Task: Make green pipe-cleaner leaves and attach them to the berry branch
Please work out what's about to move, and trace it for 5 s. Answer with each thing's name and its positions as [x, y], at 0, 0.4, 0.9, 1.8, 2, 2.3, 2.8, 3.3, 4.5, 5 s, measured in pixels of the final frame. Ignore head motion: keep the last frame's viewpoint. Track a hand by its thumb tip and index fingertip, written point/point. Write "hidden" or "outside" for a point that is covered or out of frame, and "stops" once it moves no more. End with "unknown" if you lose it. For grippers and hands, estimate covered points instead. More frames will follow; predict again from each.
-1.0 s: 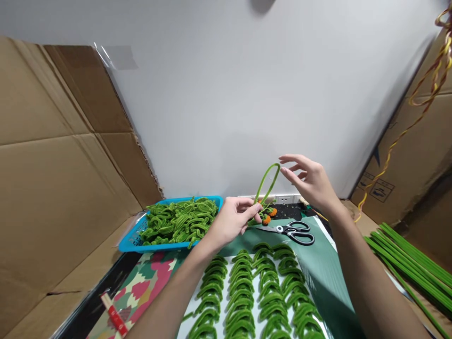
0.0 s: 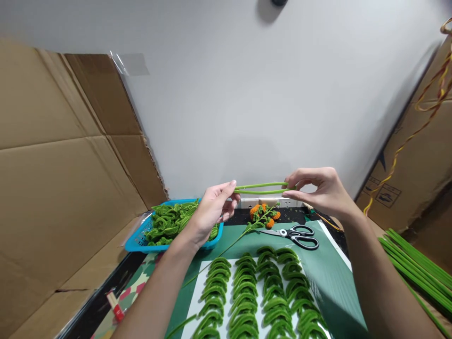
green pipe cleaner: [260, 188] [257, 188] [257, 189] [255, 189] [257, 191] [255, 192] [255, 190] [252, 190] [241, 178] [235, 185]
left hand: [242, 179]/[237, 200] [236, 180]/[232, 197] [236, 181]/[229, 196] [232, 178]/[227, 196] [233, 179]/[227, 196] [233, 179]/[229, 195] [237, 182]/[228, 194] [232, 180]/[223, 192] [225, 172]/[228, 176] [253, 190]/[255, 181]
right hand: [283, 194]/[288, 193] [281, 194]/[287, 195] [279, 193]/[289, 198] [283, 198]/[291, 202] [282, 198]/[289, 202] [282, 197]/[288, 202] [281, 200]/[285, 201] [282, 196]/[284, 203] [276, 185]/[275, 188] [267, 187]/[267, 189]

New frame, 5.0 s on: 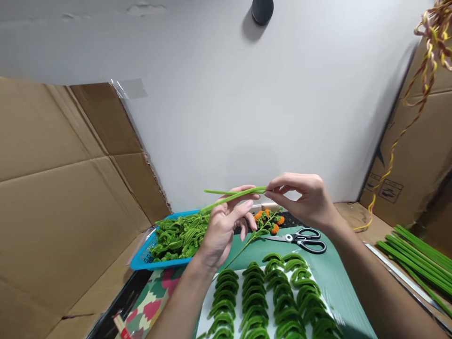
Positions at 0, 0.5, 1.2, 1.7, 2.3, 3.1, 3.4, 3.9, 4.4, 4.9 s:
green pipe cleaner: [236, 194] [228, 201] [231, 201] [236, 195] [235, 194] [235, 194] [233, 193] [234, 196] [237, 202] [265, 200]
left hand: [254, 198]/[256, 189] [240, 189]/[242, 208] [229, 186]/[227, 204] [232, 184]/[239, 188] [235, 185]/[243, 186] [227, 186]/[239, 184] [225, 186]/[237, 185] [226, 186]/[237, 186] [236, 188]/[246, 201] [260, 201]/[265, 215]
right hand: [267, 193]/[267, 196] [259, 211]/[260, 216] [261, 215]/[259, 218] [266, 209]/[264, 212] [266, 203]/[265, 203] [271, 199]/[268, 205] [267, 203]/[265, 209] [269, 209]/[266, 215] [265, 209]/[261, 207] [267, 191]/[272, 197]

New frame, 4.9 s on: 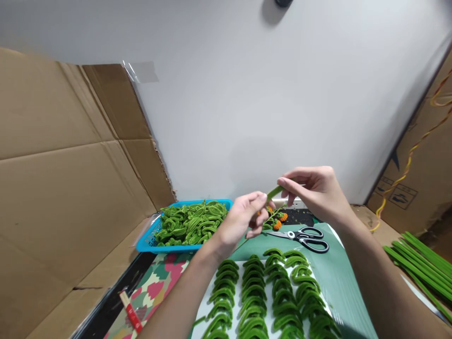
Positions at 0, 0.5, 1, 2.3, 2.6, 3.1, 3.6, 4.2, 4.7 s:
green pipe cleaner: [273, 193] [264, 189] [266, 187] [260, 191] [263, 192] [262, 188] [258, 190] [264, 202] [268, 201]
left hand: [267, 194]/[271, 209] [250, 185]/[253, 188] [257, 187]/[259, 191] [258, 191]/[256, 199] [259, 193]/[257, 199] [259, 189]/[257, 198] [260, 189]/[256, 194] [270, 203]/[265, 207] [273, 205]/[268, 209]
right hand: [276, 184]/[280, 191] [278, 187]/[278, 191] [280, 185]/[280, 190] [277, 189]/[268, 191] [273, 190]/[274, 193] [276, 180]/[284, 191] [268, 193]/[264, 198] [273, 203]/[274, 213] [273, 205]/[273, 215]

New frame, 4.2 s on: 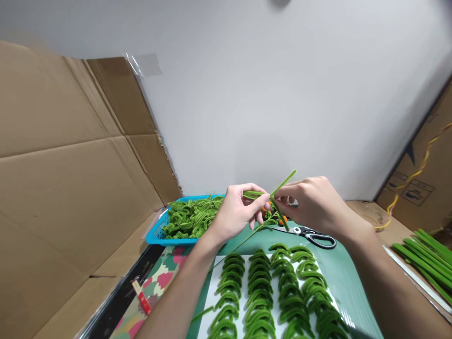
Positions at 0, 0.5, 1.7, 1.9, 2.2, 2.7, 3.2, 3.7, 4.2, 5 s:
green pipe cleaner: [270, 196] [275, 195] [270, 194] [268, 190] [268, 189] [270, 190] [266, 189] [269, 186] [265, 189] [274, 195]
left hand: [276, 197]/[271, 201] [280, 200]/[274, 203] [278, 196]/[270, 201] [272, 186]/[266, 194] [271, 186]/[267, 194] [272, 190]/[267, 192] [265, 190]/[267, 192] [268, 188]/[266, 191] [268, 189]/[264, 192] [268, 198]/[274, 200]
right hand: [279, 197]/[281, 207] [280, 200]/[280, 210] [275, 202]/[274, 205] [276, 195]/[271, 193] [275, 192]/[269, 193] [275, 192]/[268, 195] [273, 188]/[267, 195] [267, 188]/[272, 195] [276, 188]/[267, 191] [273, 194]/[281, 201]

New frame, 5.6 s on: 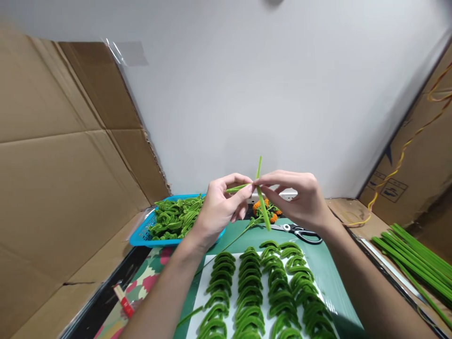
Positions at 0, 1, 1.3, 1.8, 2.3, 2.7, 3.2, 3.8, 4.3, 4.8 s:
green pipe cleaner: [257, 186] [263, 176] [277, 175] [281, 176] [281, 182] [286, 161] [267, 169] [252, 181] [256, 180] [265, 180]
left hand: [261, 185]/[256, 188] [264, 185]/[254, 196] [258, 180]/[249, 193] [261, 193]/[261, 196] [260, 183]/[255, 190] [255, 174]/[254, 175] [249, 174]/[249, 182] [250, 178]/[250, 176] [256, 181]/[253, 174] [263, 187]/[264, 180]
right hand: [265, 190]/[254, 190] [256, 188]/[263, 198] [273, 173]/[279, 186] [278, 175]/[287, 188] [283, 179]/[289, 192] [284, 159]/[285, 171] [267, 175]/[265, 178] [249, 196]/[250, 198] [249, 196]/[254, 208] [259, 195]/[266, 202]

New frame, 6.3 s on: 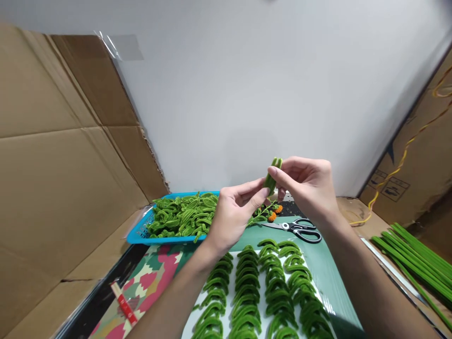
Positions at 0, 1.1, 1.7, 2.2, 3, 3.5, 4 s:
left hand: [272, 189]/[276, 181] [275, 199]/[267, 208] [268, 197]/[261, 213] [269, 197]/[261, 211] [263, 196]/[261, 211] [263, 198]/[262, 213] [269, 203]/[266, 217]
right hand: [265, 171]/[272, 181] [270, 166]/[276, 178] [271, 164]/[278, 180] [268, 168]/[276, 182] [262, 175]/[273, 191] [260, 180]/[274, 196] [262, 185]/[280, 198]

